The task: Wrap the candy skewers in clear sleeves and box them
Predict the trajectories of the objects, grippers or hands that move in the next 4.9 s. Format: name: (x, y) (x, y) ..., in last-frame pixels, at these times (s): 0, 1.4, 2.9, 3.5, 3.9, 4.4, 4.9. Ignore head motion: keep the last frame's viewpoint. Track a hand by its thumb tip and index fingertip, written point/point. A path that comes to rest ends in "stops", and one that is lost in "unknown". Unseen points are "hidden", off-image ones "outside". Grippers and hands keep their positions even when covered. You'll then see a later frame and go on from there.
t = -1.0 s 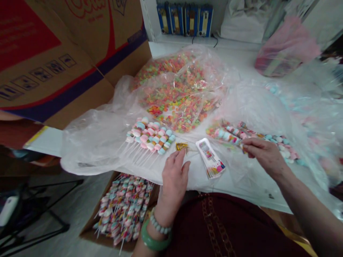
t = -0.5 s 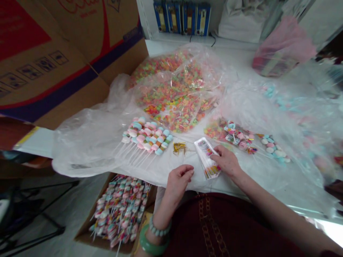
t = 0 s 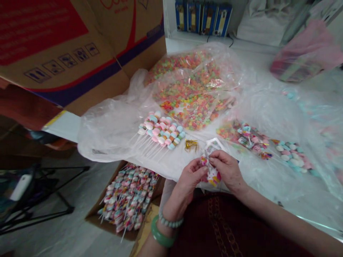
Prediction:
clear printed sleeve: (210, 170) (149, 184) (168, 149) (175, 154) (177, 153) (180, 155) (182, 155)
pastel marshmallow skewer: (173, 136) (173, 139) (193, 156) (190, 161) (190, 163) (187, 161) (187, 161)
left hand: (208, 167)/(207, 160) (160, 176)/(161, 175) (160, 149)/(162, 148) (172, 150)/(174, 151) (180, 155)/(180, 149) (185, 155)/(187, 154) (184, 156)/(190, 157)
right hand: (212, 159)/(211, 161) (157, 154)/(160, 155) (211, 171)/(210, 178) (209, 174)/(208, 179) (205, 180)/(203, 185) (202, 176)/(204, 184) (198, 175)/(196, 179)

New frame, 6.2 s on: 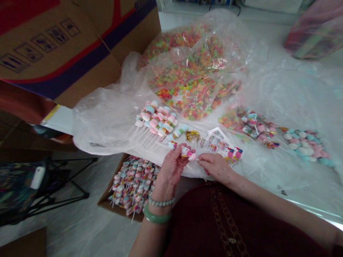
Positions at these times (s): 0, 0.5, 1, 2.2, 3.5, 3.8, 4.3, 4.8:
clear printed sleeve: (180, 149) (173, 150) (185, 148) (180, 144) (184, 143) (186, 144) (186, 141) (186, 147)
pastel marshmallow skewer: (184, 152) (183, 152) (186, 149) (180, 144) (184, 143) (186, 144) (186, 141) (186, 147)
left hand: (182, 145)/(185, 146) (179, 147)/(178, 144) (191, 147)/(191, 145) (209, 167)/(207, 158) (196, 155)/(195, 158) (199, 158)/(197, 161) (196, 152)/(195, 154) (203, 162)/(200, 163)
right hand: (199, 163)/(200, 169) (201, 160)/(200, 165) (199, 160)/(198, 166) (204, 158)/(198, 142) (207, 163)/(199, 152) (208, 160)/(202, 148) (207, 165)/(198, 154) (205, 157)/(199, 145)

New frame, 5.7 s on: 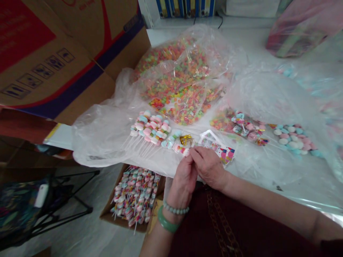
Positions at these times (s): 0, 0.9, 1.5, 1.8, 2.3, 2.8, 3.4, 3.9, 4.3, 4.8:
clear printed sleeve: (178, 148) (196, 147) (192, 142) (170, 146) (173, 143) (174, 142) (181, 140) (173, 143) (188, 136) (192, 137)
pastel marshmallow skewer: (180, 148) (196, 148) (192, 143) (170, 148) (174, 143) (174, 143) (181, 141) (173, 143) (188, 137) (192, 138)
gold twist tie: hidden hidden hidden hidden (189, 138) (189, 139) (184, 139) (194, 138) (194, 144) (189, 150)
right hand: (194, 159)/(188, 152) (194, 162)/(193, 151) (187, 153)/(189, 147) (194, 139)/(192, 141) (195, 138)/(191, 136) (193, 138)/(192, 136) (189, 141)/(184, 140) (201, 144)/(195, 139) (199, 149)/(196, 148) (192, 151)/(187, 149)

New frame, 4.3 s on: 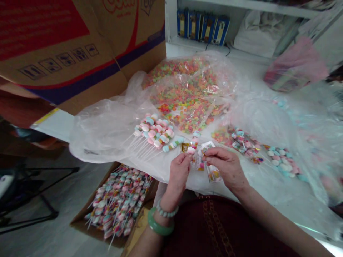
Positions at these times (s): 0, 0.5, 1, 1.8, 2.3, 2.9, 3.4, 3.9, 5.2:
clear printed sleeve: (194, 143) (198, 145) (196, 148) (207, 168) (196, 125) (202, 166) (228, 122) (258, 128) (252, 140)
pastel marshmallow skewer: (193, 145) (198, 146) (196, 148) (207, 168) (196, 125) (202, 166) (228, 122) (258, 128) (252, 140)
gold twist tie: (202, 152) (194, 157) (192, 160) (192, 180) (193, 136) (206, 165) hidden hidden hidden
left hand: (194, 155)/(193, 164) (196, 158)/(194, 166) (193, 160)/(194, 166) (197, 177)/(194, 186) (194, 145)/(195, 148) (203, 173)/(205, 167) (191, 149)/(192, 138) (180, 168)/(181, 162) (187, 173)/(190, 164)
right hand: (206, 158)/(204, 156) (197, 159)/(191, 156) (194, 161)/(186, 162) (195, 181)/(194, 181) (196, 142)/(195, 147) (203, 167)/(205, 172) (235, 138)/(233, 139) (269, 139)/(264, 137) (230, 153)/(227, 145)

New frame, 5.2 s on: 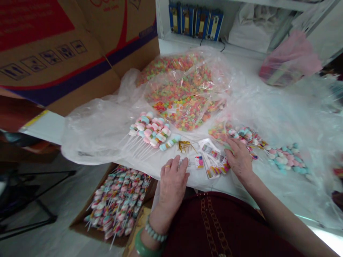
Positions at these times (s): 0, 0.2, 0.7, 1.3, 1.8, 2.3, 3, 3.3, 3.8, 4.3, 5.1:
clear printed sleeve: (192, 163) (193, 163) (187, 166) (166, 169) (124, 178) (119, 180) (131, 170) (147, 159) (160, 157) (154, 158) (165, 160)
blue-green marshmallow skewer: (170, 143) (170, 143) (170, 143) (170, 143) (170, 143) (171, 143) (183, 167) (185, 166) stops
stack of printed sleeves: (214, 158) (211, 158) (207, 161) (215, 156) stops
left hand: (184, 171)/(187, 162) (181, 166)/(185, 162) (178, 169)/(183, 168) (173, 166)/(176, 165) (137, 168)/(138, 169) (144, 174)/(144, 172) (144, 162)/(143, 163) (153, 156)/(152, 156) (165, 154)/(165, 153) (163, 155)/(164, 158) (173, 156)/(171, 159)
right hand: (226, 149)/(223, 141) (219, 154)/(214, 150) (198, 149)/(195, 150) (178, 168)/(180, 172) (151, 154)/(151, 156) (156, 150)/(155, 150) (197, 180)/(197, 185) (201, 177)/(199, 181) (202, 177)/(201, 180) (200, 178)/(197, 182) (200, 175)/(199, 180)

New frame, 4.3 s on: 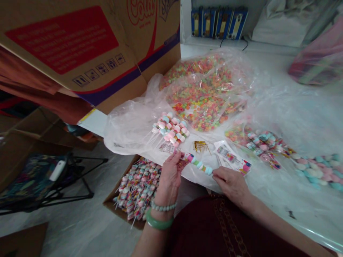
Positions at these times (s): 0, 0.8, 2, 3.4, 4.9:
clear printed sleeve: (175, 152) (184, 156) (185, 151) (188, 146) (190, 149)
left hand: (181, 151)/(181, 154) (190, 153)/(188, 155) (195, 155)/(195, 156) (195, 161)/(194, 151) (193, 149)/(199, 152)
right hand: (215, 177)/(212, 181) (215, 175)/(214, 179) (216, 171)/(214, 175) (212, 170)/(212, 176) (209, 173)/(211, 175)

